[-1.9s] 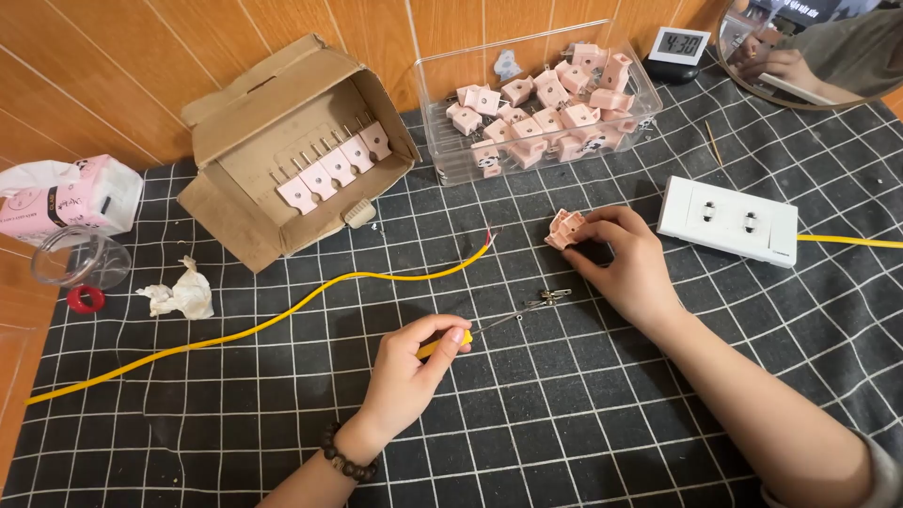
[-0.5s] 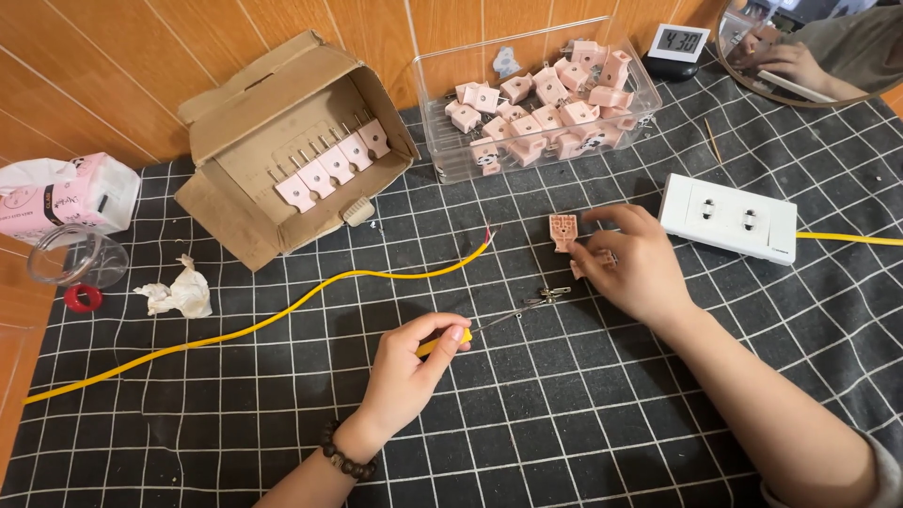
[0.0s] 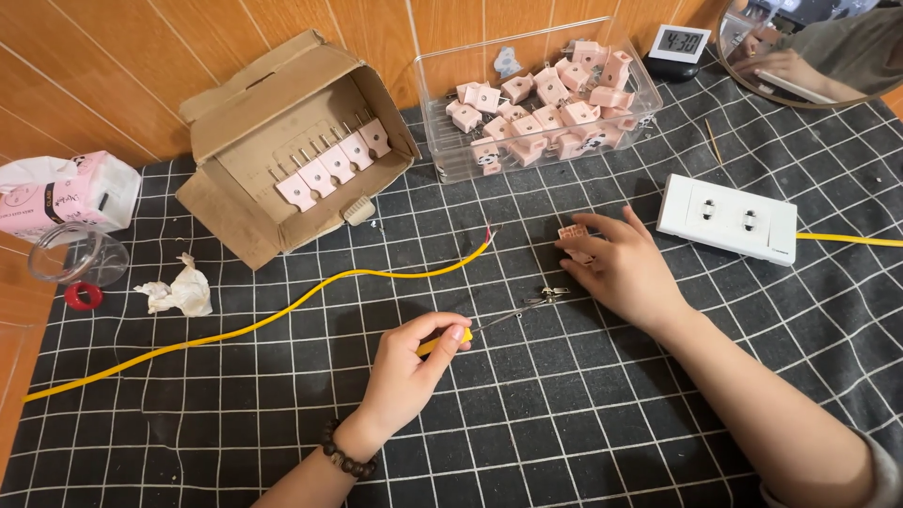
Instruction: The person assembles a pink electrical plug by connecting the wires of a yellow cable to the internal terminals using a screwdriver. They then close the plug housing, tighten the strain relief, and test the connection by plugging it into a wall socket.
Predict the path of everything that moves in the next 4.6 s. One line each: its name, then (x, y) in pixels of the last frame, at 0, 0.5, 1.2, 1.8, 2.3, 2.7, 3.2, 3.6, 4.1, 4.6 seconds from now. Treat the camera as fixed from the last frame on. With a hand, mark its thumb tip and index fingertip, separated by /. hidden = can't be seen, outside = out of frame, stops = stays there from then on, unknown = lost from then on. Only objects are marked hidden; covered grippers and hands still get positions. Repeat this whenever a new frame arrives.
pink plug housing half: (574, 238) (615, 244) hidden hidden (620, 252) stops
left hand: (460, 331)/(470, 329) (460, 331)/(470, 329) (460, 332)/(470, 328) (461, 332)/(471, 328) (441, 325)/(440, 333) (462, 339)/(459, 313) (465, 340)/(470, 330) (458, 335)/(466, 331) (453, 332)/(468, 317) (463, 338)/(474, 313)
right hand: (568, 264)/(562, 245) (584, 248)/(625, 203) (567, 293)/(565, 285) (565, 296)/(562, 292) (565, 300)/(558, 302) (566, 285)/(552, 282) (565, 290)/(553, 287) stops

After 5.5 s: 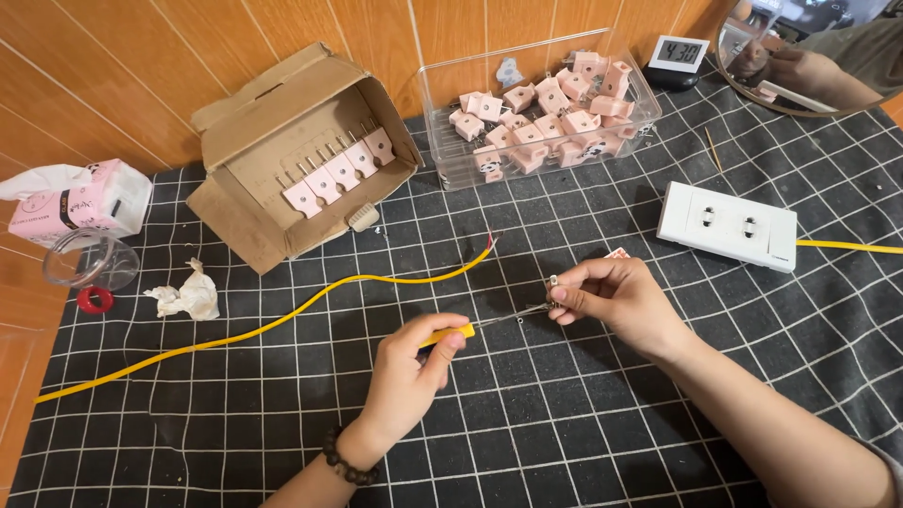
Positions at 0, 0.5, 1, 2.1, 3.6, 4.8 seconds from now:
metal plug pin with screw terminal: (553, 292) (549, 294) (548, 298) (551, 355) stops
left hand: (457, 336)/(466, 324) (444, 323)/(463, 324) (424, 312)/(448, 317) (433, 318)/(456, 322) (439, 329)/(462, 325) (450, 329)/(457, 316)
right hand: (556, 298)/(550, 294) (552, 302)/(548, 298) (553, 317)/(544, 308) (546, 307)/(540, 302) stops

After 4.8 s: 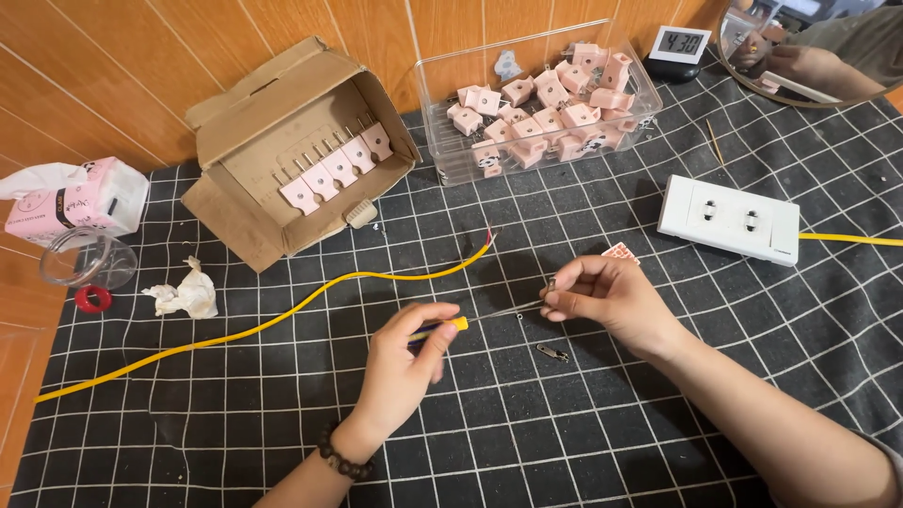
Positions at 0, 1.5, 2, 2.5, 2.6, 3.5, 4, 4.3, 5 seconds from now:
yellow cable with stripped wires: (285, 315) (285, 315) (285, 315) (287, 318) (288, 319) (290, 354) stops
metal plug pin with screw terminal: (549, 294) (556, 281) (550, 281) (546, 294) (541, 302) (536, 343) (539, 355) (543, 379) (545, 381)
left hand: (450, 327)/(457, 314) (459, 328)/(454, 311) (456, 325)/(446, 297) (469, 335)/(456, 300) (467, 333)/(456, 302) (496, 359)/(495, 342) (474, 339)/(483, 316) (472, 337)/(489, 316) (473, 337)/(496, 316)
right hand: (550, 300)/(554, 295) (558, 284)/(560, 276) (554, 291)/(553, 280) (547, 303)/(533, 269) (544, 312)/(527, 272) (540, 356)/(503, 295) (547, 370)/(503, 293) (550, 394)/(497, 310) (554, 398)/(499, 310)

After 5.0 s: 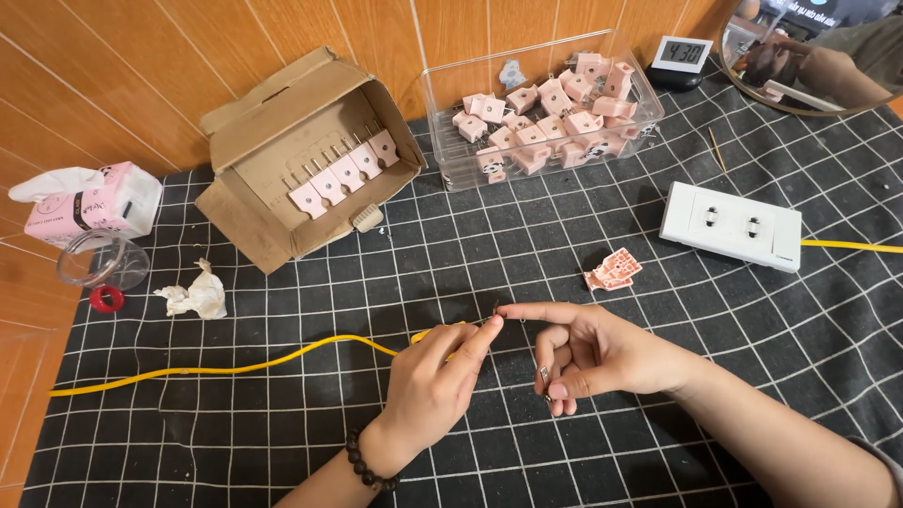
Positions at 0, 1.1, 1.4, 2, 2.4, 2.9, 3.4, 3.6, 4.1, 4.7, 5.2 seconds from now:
yellow-handled screwdriver: (459, 326) (459, 326) (459, 326) (459, 326) (459, 326) (459, 326) (459, 326) (459, 326) (457, 329) (440, 311) (449, 329)
yellow cable with stripped wires: (295, 356) (295, 357) (296, 358) (299, 357) (300, 356) (301, 356) (302, 355) (303, 356) (302, 364) (306, 372) (305, 356)
metal plug pin with screw terminal: (546, 385) (543, 318) (538, 326) (534, 330) (534, 333) (533, 337) (532, 338) (532, 338) (527, 347) (537, 328) (550, 289)
left hand: (476, 341)/(498, 320) (490, 357)/(518, 351) (492, 360)/(519, 350) (496, 365)/(526, 358) (497, 366)/(526, 359) (505, 374)/(533, 367) (504, 378)/(535, 373) (504, 379)/(534, 373) (470, 334)/(475, 315) (430, 308)/(440, 295) (445, 334)/(450, 320)
right hand: (555, 401)/(501, 314) (549, 322)/(539, 314) (544, 328)/(533, 321) (541, 334)/(529, 325) (539, 332)/(525, 329) (535, 339)/(526, 339) (534, 340)/(529, 338) (535, 341)/(530, 339) (528, 350)/(524, 346) (542, 329)/(535, 322) (556, 290)/(551, 285)

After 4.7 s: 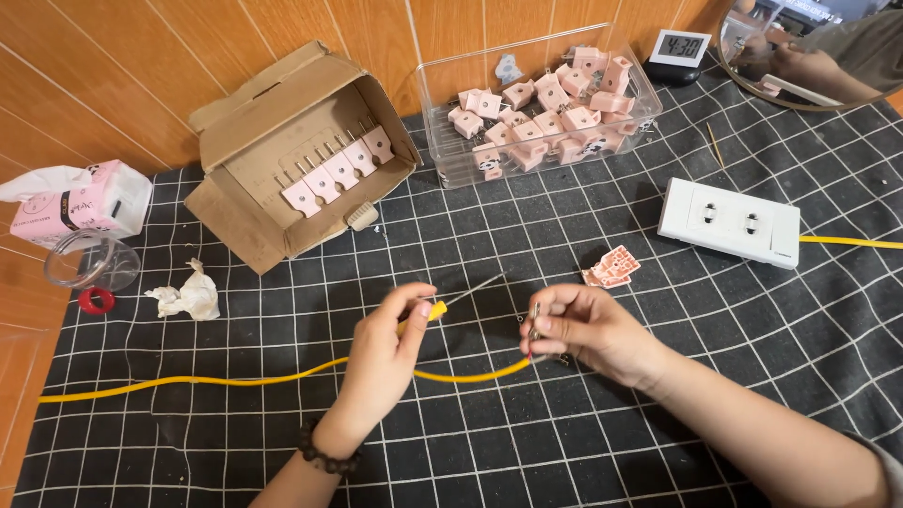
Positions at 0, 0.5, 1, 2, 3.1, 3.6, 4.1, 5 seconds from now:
yellow-handled screwdriver: (436, 310) (445, 329) (449, 334) (453, 338) (458, 340) (453, 340) (452, 335) (471, 392)
metal plug pin with screw terminal: (535, 327) (548, 287) (541, 298) (539, 303) (537, 303) (537, 300) (541, 294) (537, 288)
left hand: (426, 307)/(436, 294) (441, 335)/(447, 320) (447, 339)/(451, 328) (447, 344)/(443, 306) (441, 345)/(470, 341) (449, 342)/(458, 321) (450, 334)/(457, 318) (469, 344)/(471, 356)
right hand: (540, 328)/(533, 321) (554, 289)/(549, 283) (545, 302)/(542, 294) (542, 307)/(540, 299) (539, 308)/(538, 302) (540, 306)/(538, 297) (543, 299)/(539, 295) (535, 371)/(553, 343)

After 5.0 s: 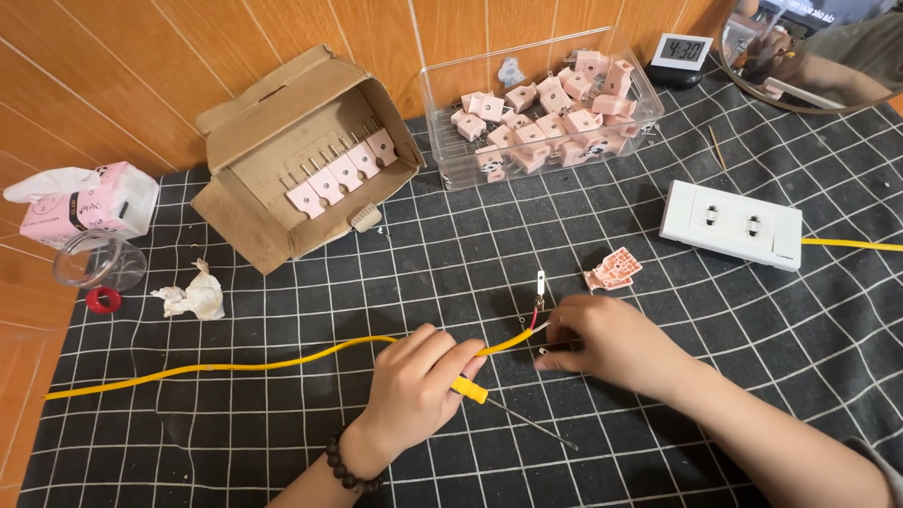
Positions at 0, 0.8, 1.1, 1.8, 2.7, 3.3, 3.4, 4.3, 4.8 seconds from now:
yellow-handled screwdriver: (474, 392) (473, 401) (484, 402) (483, 402) (485, 400) (488, 400) (487, 399) (491, 397) (447, 363)
yellow cable with stripped wires: (301, 360) (299, 365) (302, 381) (301, 384) (301, 387) (302, 388) (302, 388) (303, 385) (300, 379)
metal plug pin with screw terminal: (555, 349) (553, 297) (560, 291) (561, 283) (553, 291) (555, 290) (554, 291) (551, 295) (547, 295)
left hand: (472, 345)/(474, 357) (486, 355)/(480, 346) (482, 363)/(494, 342) (468, 356)/(496, 342) (472, 357)/(496, 342) (474, 356)/(497, 341) (471, 355)/(498, 342) (457, 362)/(500, 341) (450, 335)/(458, 311)
right hand: (538, 372)/(556, 345) (556, 298)/(549, 295) (567, 291)/(564, 288) (572, 285)/(563, 283) (568, 291)/(560, 290) (560, 301)/(562, 293) (564, 301)/(562, 289) (558, 298)/(548, 291) (553, 302)/(541, 296)

